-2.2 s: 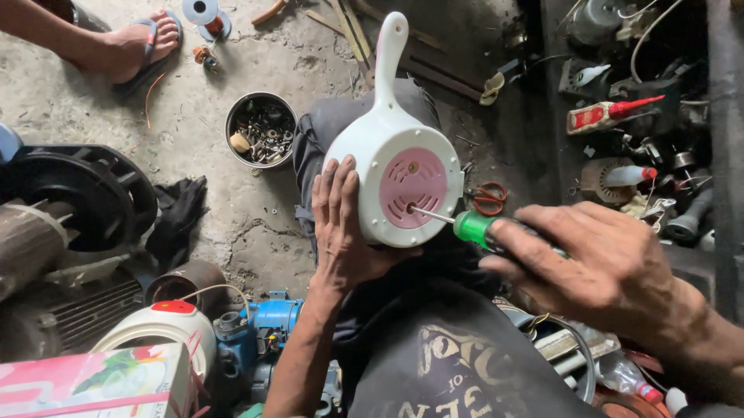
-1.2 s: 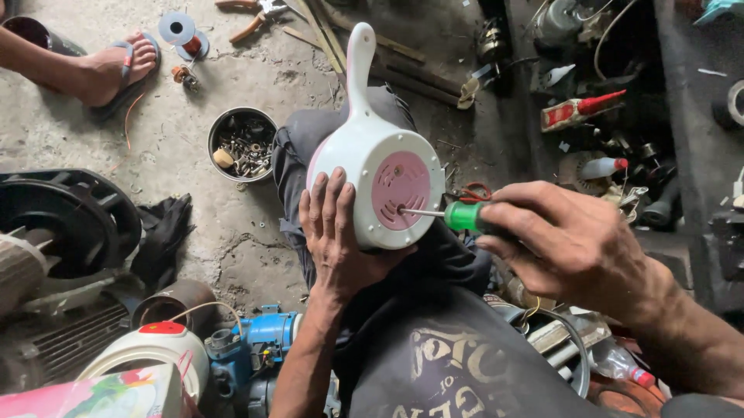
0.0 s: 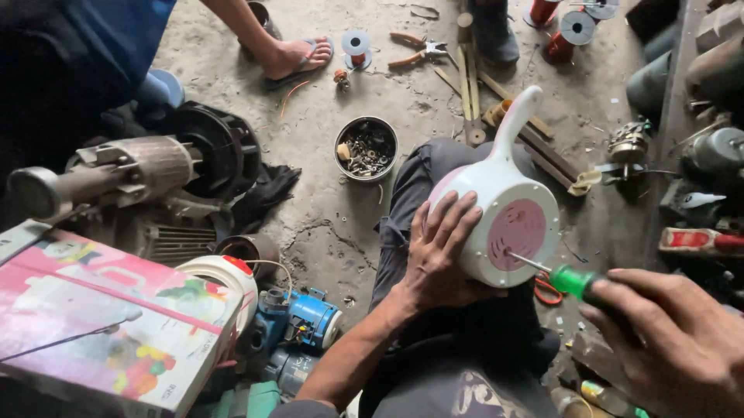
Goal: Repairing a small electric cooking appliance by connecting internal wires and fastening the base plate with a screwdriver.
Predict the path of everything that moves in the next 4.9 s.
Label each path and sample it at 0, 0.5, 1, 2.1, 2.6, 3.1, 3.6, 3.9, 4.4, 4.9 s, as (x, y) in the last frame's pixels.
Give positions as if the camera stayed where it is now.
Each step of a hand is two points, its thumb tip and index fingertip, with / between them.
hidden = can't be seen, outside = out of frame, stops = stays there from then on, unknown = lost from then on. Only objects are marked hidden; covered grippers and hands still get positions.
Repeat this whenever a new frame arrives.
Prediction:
white and pink electric pot: (494, 211) (489, 206) (500, 209) (486, 205) (487, 202) (488, 204) (489, 206) (475, 202) (464, 204) (467, 205)
green-handled screwdriver: (575, 283) (570, 267) (579, 271) hidden hidden (569, 232) (572, 220) (574, 221) (565, 224) (549, 225)
round pink vented base plate: (516, 235) (510, 226) (511, 229) (490, 224) (495, 225) (498, 232) (502, 231) (498, 232) (496, 245) (492, 244)
long metal screw: (507, 251) (501, 242) (522, 244) (477, 236) (483, 240) (483, 245) (493, 247) hidden hidden hidden
left hand: (509, 283)/(477, 207) (506, 282)/(470, 206) (506, 283)/(467, 199) (470, 236)/(449, 190) (485, 260)/(469, 205) (475, 234)/(471, 213) (477, 248)/(470, 223) (488, 276)/(447, 199) (474, 271)/(467, 232) (479, 277)/(465, 250)
right hand: (598, 315)/(612, 274) (594, 290)/(595, 263) (578, 305)/(606, 275) (491, 258)/(518, 201) (499, 254)/(530, 205) (521, 223)/(527, 209) (521, 211)/(525, 202) (531, 216)/(529, 213) (527, 237)/(519, 217) (513, 233)/(501, 210)

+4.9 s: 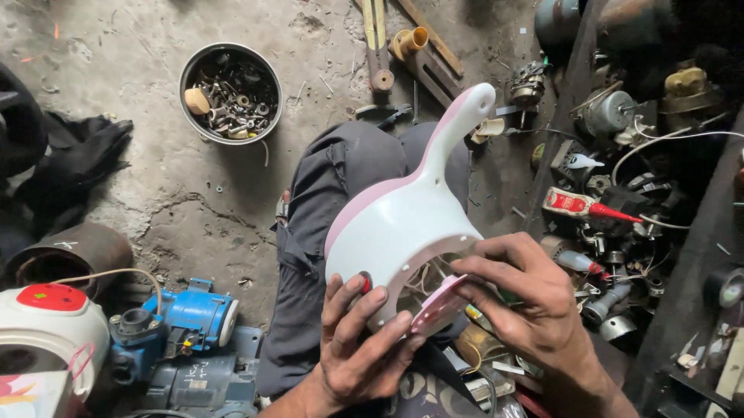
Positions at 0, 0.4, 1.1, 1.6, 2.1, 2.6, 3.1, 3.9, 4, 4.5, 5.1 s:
white and pink electric pot: (403, 238) (402, 240) (397, 239) (402, 244) (402, 242) (398, 245) (399, 253) stops
green-handled screwdriver: (511, 298) hidden hidden (503, 291) (500, 285) (554, 289) (539, 355) (521, 362) (520, 364) (518, 366) (507, 368)
round pink vented base plate: (439, 307) (437, 297) (433, 293) (437, 296) (432, 290) (425, 284) (429, 292) stops
left hand: (418, 336)/(408, 316) (413, 340)/(409, 317) (414, 330)/(406, 320) (412, 332)/(414, 325) (409, 331)/(409, 318) (426, 304)/(416, 275) (433, 309)/(411, 285) (441, 318)/(412, 281) (440, 314)/(413, 281) (439, 316)/(411, 281) (437, 319)/(418, 277)
right hand: (465, 295)/(453, 267) (459, 286)/(460, 255) (449, 285)/(458, 256) (456, 286)/(465, 261) (450, 280)/(463, 258) (548, 337)/(600, 339) outside outside outside outside outside

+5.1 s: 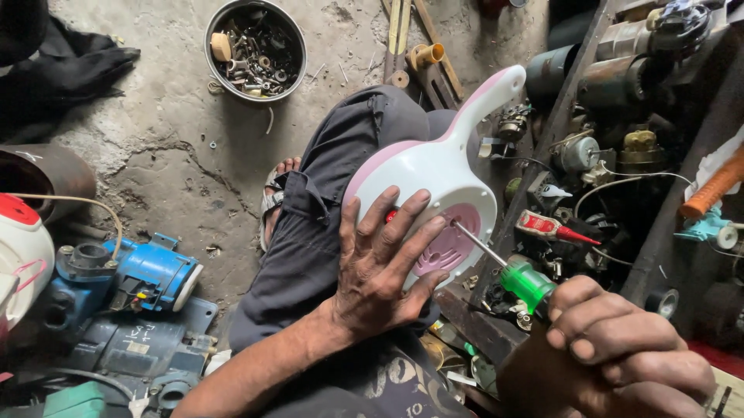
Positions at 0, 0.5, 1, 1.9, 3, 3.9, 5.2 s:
green-handled screwdriver: (529, 284) (534, 280) (542, 290) (544, 291) (534, 292) (538, 297) (549, 286)
left hand: (443, 270)/(442, 220) (433, 262)/(440, 212) (435, 266)/(442, 216) (437, 266)/(432, 211) (447, 274)/(450, 223) (446, 280)/(449, 232) (441, 274)/(421, 196)
right hand: (677, 396)/(630, 373) (684, 394)/(639, 361) (554, 345)/(615, 343) (554, 349)/(564, 332) (545, 345)/(552, 329) (546, 344)/(558, 334) (549, 332)/(621, 328)

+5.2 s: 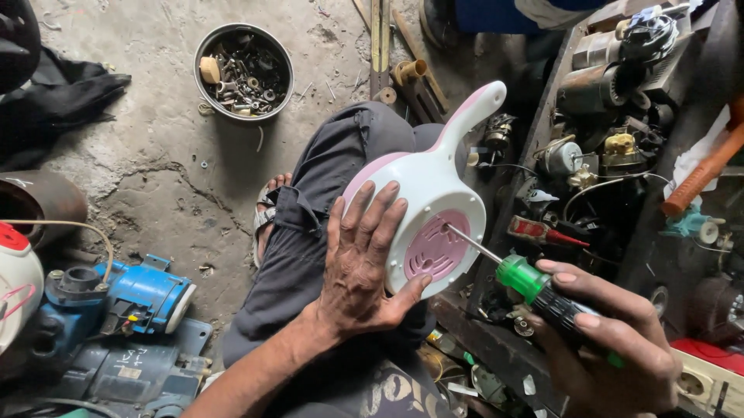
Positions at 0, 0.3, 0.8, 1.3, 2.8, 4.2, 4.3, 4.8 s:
white and pink electric pot: (415, 215) (414, 215) (415, 213) (458, 212) (478, 137) (393, 98) (391, 92) (431, 182)
green-handled screwdriver: (529, 283) (564, 313) (483, 242) (467, 334) (485, 272) (432, 284) (429, 284) (497, 306)
round pink vented base plate: (437, 246) (437, 246) (428, 244) hidden (493, 193) (398, 130) (394, 126) (429, 208)
long metal screw: hidden hidden hidden hidden (475, 222) (380, 217) (407, 226) (489, 254)
left hand: (428, 278)/(401, 203) (428, 278)/(400, 203) (416, 261)/(367, 177) (453, 271)/(454, 228) (450, 196)/(479, 162) (354, 161)/(334, 63) (344, 157)/(332, 58) (395, 217)/(377, 148)
right hand: (533, 329)/(596, 320) (577, 365)/(649, 349) (445, 245)/(462, 196) (484, 279)/(466, 251) (477, 230)/(478, 214) (381, 229)/(376, 216) (406, 233)/(399, 218) (489, 282)/(490, 263)

